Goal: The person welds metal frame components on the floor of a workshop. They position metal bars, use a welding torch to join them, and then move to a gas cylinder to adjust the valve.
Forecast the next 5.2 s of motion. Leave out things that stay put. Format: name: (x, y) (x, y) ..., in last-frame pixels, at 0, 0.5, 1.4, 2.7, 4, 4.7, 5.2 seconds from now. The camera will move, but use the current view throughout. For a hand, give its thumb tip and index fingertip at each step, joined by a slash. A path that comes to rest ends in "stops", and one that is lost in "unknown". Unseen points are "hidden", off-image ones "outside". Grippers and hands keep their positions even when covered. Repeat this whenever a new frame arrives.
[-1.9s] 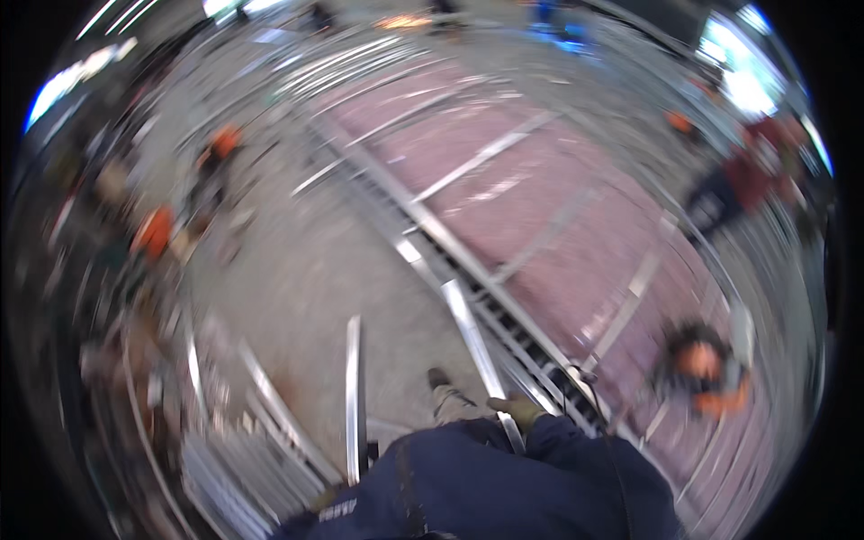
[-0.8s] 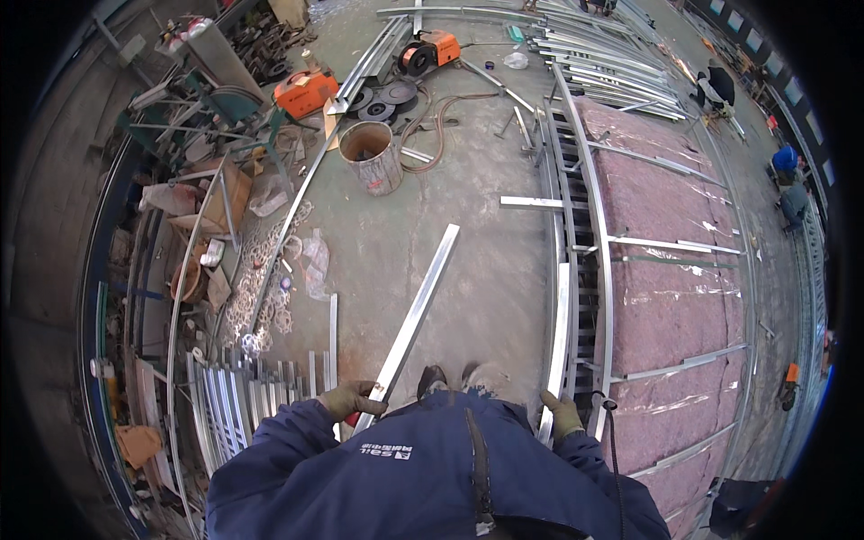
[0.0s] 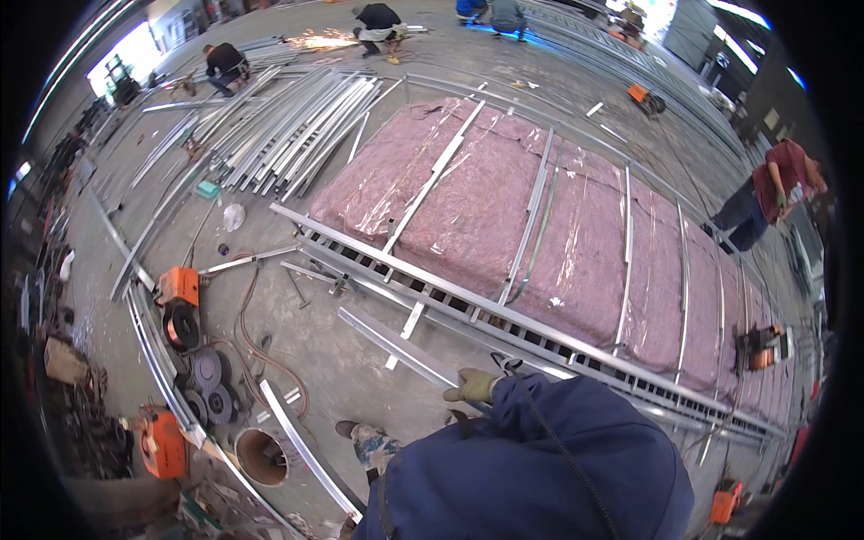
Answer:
long silver metal tube: (311, 456) (234, 389) (160, 293) (134, 228) (145, 256) (148, 240) (148, 240)
long silver metal tube: (419, 364) (355, 319) (249, 227) (202, 164) (168, 173) (162, 159) (172, 151)
red tape measure: (371, 539) (254, 471) (158, 341) hidden hidden hidden (122, 243)
left hand: (361, 474)/(358, 464) (261, 451)/(263, 447) (168, 321)/(172, 322) (140, 230)/(138, 237) (149, 256)/(147, 263) (144, 245)/(145, 254) (127, 236)/(129, 239)
right hand: (444, 398)/(457, 383) (363, 358)/(382, 358) (251, 247)/(268, 247) (201, 174)/(211, 172) (160, 180)/(163, 176) (155, 171)/(159, 166) (162, 167)/(170, 161)

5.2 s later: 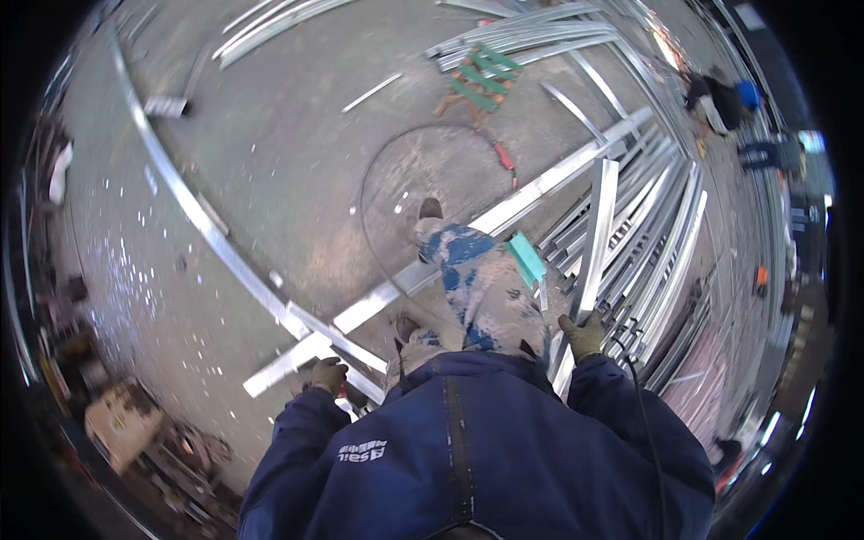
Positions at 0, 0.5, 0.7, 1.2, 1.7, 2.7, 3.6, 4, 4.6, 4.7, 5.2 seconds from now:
long silver metal tube: (589, 277) (578, 234) (597, 212) (641, 142) (609, 156) (541, 187) (518, 196) (508, 205) (501, 219) stops
short silver metal tube: (574, 111) (574, 111) (574, 111) (574, 111) (574, 111) (574, 111) (574, 111) (574, 111) (574, 111) (574, 111) (579, 135)
red tape measure: (340, 389) (318, 260) (371, 126) (643, 120) (631, 132) (561, 154) (561, 151) (553, 157) (550, 138) (549, 135) (546, 122)
left hand: (346, 368)/(342, 361) (334, 236)/(330, 233) (392, 116)/(386, 114) (648, 144)/(631, 141) (628, 147)/(620, 147) (561, 165)/(557, 163) (562, 167)/(556, 166) (549, 178)/(544, 174) (532, 129)/(534, 130) (533, 129)/(538, 132) (564, 125)/(580, 124)
right hand: (562, 318)/(581, 312) (545, 249)/(552, 264) (566, 222)/(575, 242) (606, 169)/(622, 192) (567, 172)/(571, 188) (503, 204)/(514, 219) (453, 238)/(453, 253) (473, 226)/(469, 240) (492, 173)/(489, 181) (487, 170)/(483, 176) (485, 161)/(480, 168)

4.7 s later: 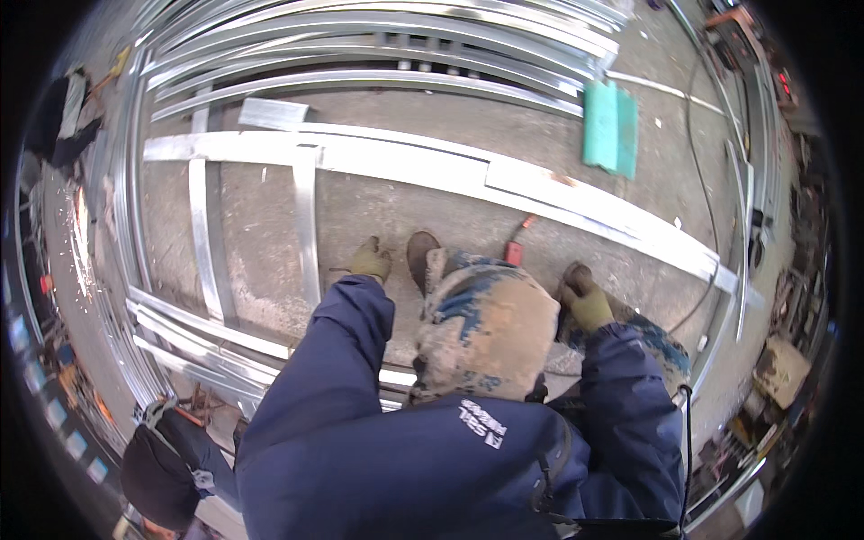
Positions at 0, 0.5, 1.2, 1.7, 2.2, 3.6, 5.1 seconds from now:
short silver metal tube: (306, 227) (314, 190) (373, 182) (384, 162) (395, 157) (413, 164) (412, 155)
red tape measure: (408, 246) (375, 258) stops
red-handled welding torch: (514, 251) (514, 251) (514, 251) (514, 251) (514, 251) (514, 251) (494, 271)
left hand: (382, 250)/(372, 237) (331, 226)/(297, 207) (369, 193)/(395, 159) (388, 177)/(401, 136) (391, 174)/(406, 139) (413, 180)/(429, 143) (486, 199)/(498, 165)
right hand: (565, 289)/(566, 280) (551, 298)/(553, 289) (543, 291)/(544, 282) (547, 290)/(548, 281) (586, 242)/(600, 226) (594, 229)/(598, 198) (486, 286)/(502, 288)

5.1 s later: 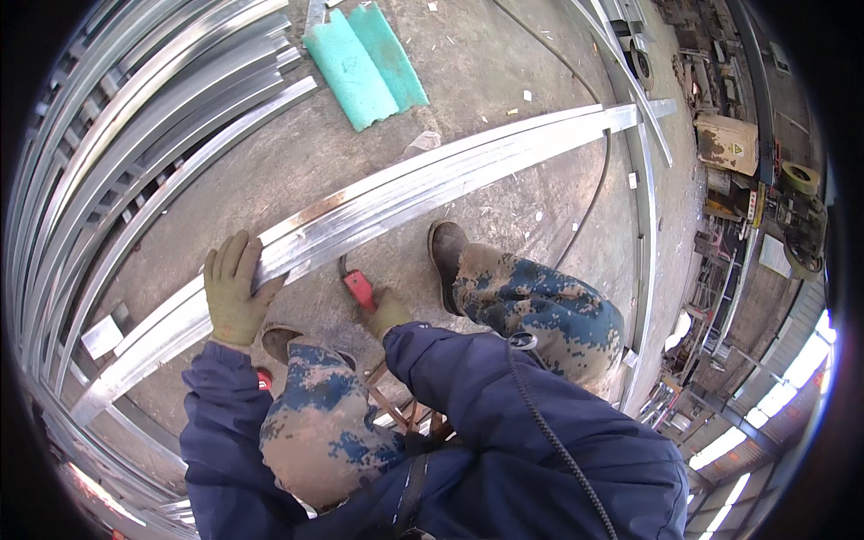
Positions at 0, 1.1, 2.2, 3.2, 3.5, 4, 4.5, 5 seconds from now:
long silver metal tube: (432, 182) (439, 147) stops
red-handled welding torch: (360, 289) (354, 317) (354, 316) (353, 312) (349, 315) (343, 301) (336, 295) (333, 296)
left hand: (275, 279)/(254, 242) (202, 425)/(164, 383) (349, 325)/(358, 317) (346, 319)/(355, 311) (344, 323)/(354, 316) (338, 312)/(351, 306) (335, 306)/(349, 302) (331, 306)/(343, 299)
right hand: (363, 311)/(381, 296) (359, 363)/(353, 303) (357, 328)/(351, 314) (353, 330)/(348, 320) (352, 330)/(355, 327) (345, 321)/(337, 302) (339, 314)/(333, 294) (335, 318)/(328, 298)

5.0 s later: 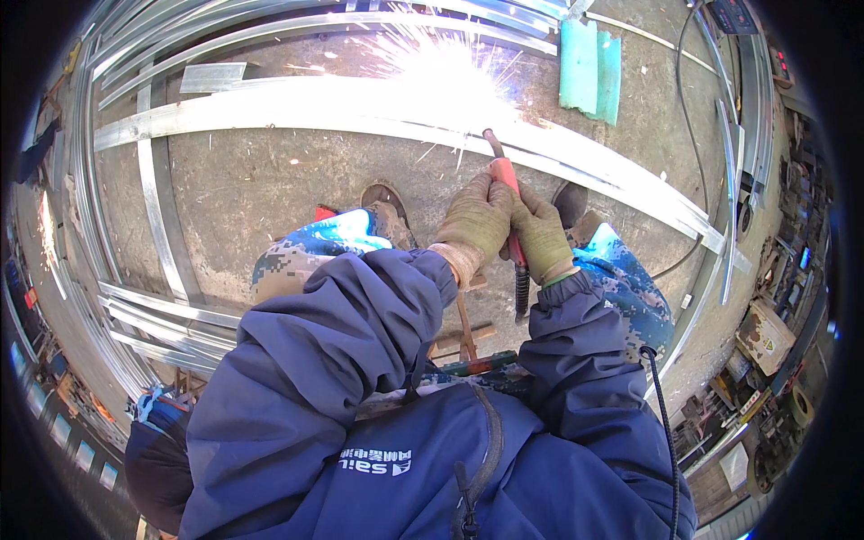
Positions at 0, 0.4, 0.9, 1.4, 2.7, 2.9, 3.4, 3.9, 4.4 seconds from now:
short silver metal tube: (351, 100) (351, 100) (351, 100) (351, 100) (376, 104) (361, 106) (317, 101) stops
red-handled welding torch: (505, 180) (509, 181) (508, 183) (603, 233) (552, 219) (540, 220) (527, 221) (523, 225) (507, 221)
left hand: (499, 185)/(498, 193) (508, 186)/(509, 195) (508, 188)/(508, 196) (496, 194)/(477, 153) (398, 118)/(410, 106) (400, 124)/(410, 102) (411, 100)/(409, 92) (416, 117)/(425, 93) (435, 137)/(420, 111)
right hand: (507, 191)/(495, 181) (510, 192)/(499, 182) (509, 192)/(499, 184) (598, 244)/(592, 221) (547, 237)/(546, 212) (536, 235)/(531, 214) (524, 235)/(517, 214) (520, 235)/(510, 228) (505, 228)/(493, 226)

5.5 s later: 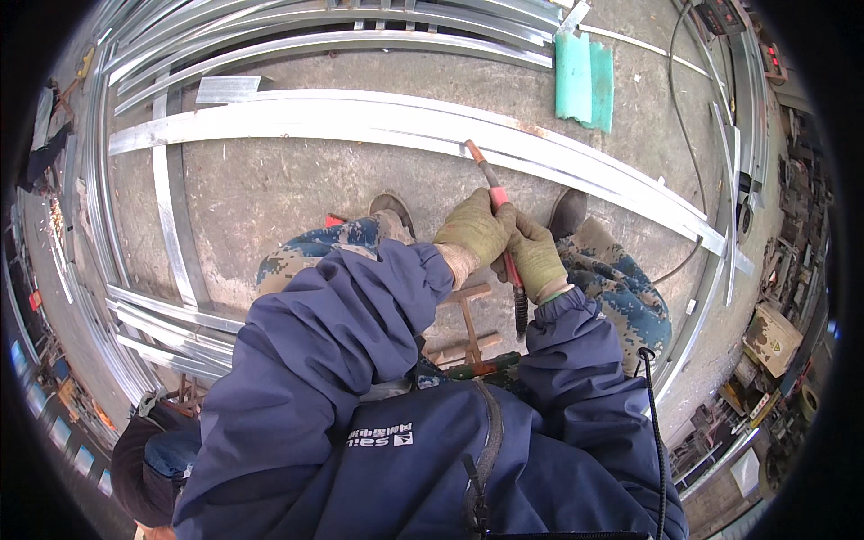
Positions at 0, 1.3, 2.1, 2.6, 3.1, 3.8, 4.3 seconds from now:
red-handled welding torch: (501, 207) (506, 186) stops
left hand: (509, 208)/(492, 211) (524, 196)/(501, 189) (523, 197)/(497, 192) (530, 200)/(501, 193) stops
right hand: (500, 223)/(493, 213) (504, 197)/(495, 200) (504, 201)/(496, 205) stops

